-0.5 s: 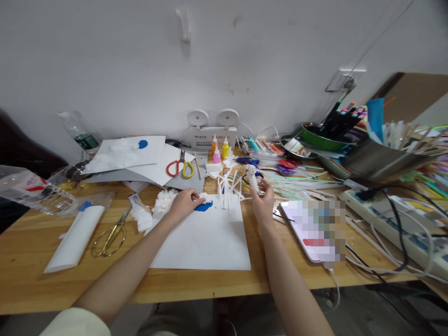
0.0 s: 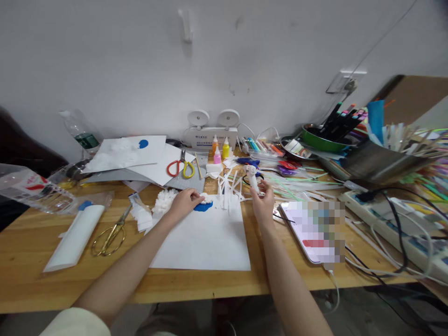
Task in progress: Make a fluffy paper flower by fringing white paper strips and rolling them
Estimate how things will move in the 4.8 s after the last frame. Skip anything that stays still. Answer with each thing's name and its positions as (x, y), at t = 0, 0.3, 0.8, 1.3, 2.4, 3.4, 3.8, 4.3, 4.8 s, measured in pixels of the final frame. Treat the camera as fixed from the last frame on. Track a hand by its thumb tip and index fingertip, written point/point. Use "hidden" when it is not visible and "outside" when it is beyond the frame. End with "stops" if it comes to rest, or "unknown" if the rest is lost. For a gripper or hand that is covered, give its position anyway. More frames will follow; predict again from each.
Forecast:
small white paper strip: hidden hidden hidden (230, 214) (224, 226) (215, 208) stops
left hand: (204, 199)/(199, 199) (201, 197)/(199, 199) (204, 197)/(204, 199) (231, 230)/(233, 232) (221, 228)/(222, 230) (211, 208)/(214, 210) (212, 209)/(215, 211) (213, 210)/(217, 209) (213, 210)/(219, 207)
right hand: (252, 188)/(261, 180) (253, 189)/(261, 180) (247, 194)/(246, 193) (230, 215)/(234, 211) (225, 227)/(227, 230) (217, 209)/(220, 211) (217, 210)/(219, 213) (217, 209)/(218, 211) (218, 207)/(217, 207)

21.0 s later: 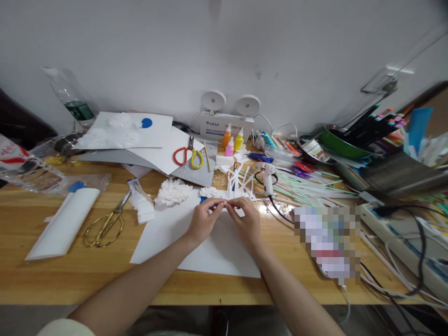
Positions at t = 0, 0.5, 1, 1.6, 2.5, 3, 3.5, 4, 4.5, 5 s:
left hand: (223, 204)/(228, 202) (224, 204)/(229, 201) (223, 203)/(225, 202) (223, 204)/(228, 201) (226, 204)/(228, 208) (225, 204)/(226, 204) (227, 207)/(229, 201) (225, 205)/(226, 201) (224, 204)/(225, 202) (220, 201)/(220, 198)
right hand: (228, 205)/(228, 206) (229, 204)/(227, 204) (228, 207)/(226, 208) (229, 204)/(228, 206) (229, 207)/(224, 204) (229, 207)/(226, 202) (233, 204)/(229, 202) (228, 203)/(228, 203) (228, 205)/(224, 204) (266, 186)/(278, 181)

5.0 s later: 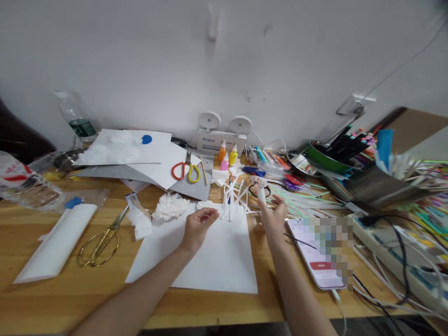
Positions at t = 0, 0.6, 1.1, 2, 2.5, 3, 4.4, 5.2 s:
white hot glue gun: (261, 190) (272, 188) (267, 199) (254, 219) stops
right hand: (260, 199)/(271, 194) (264, 188)/(264, 197) (258, 207)/(255, 212) (244, 234)/(243, 232) stops

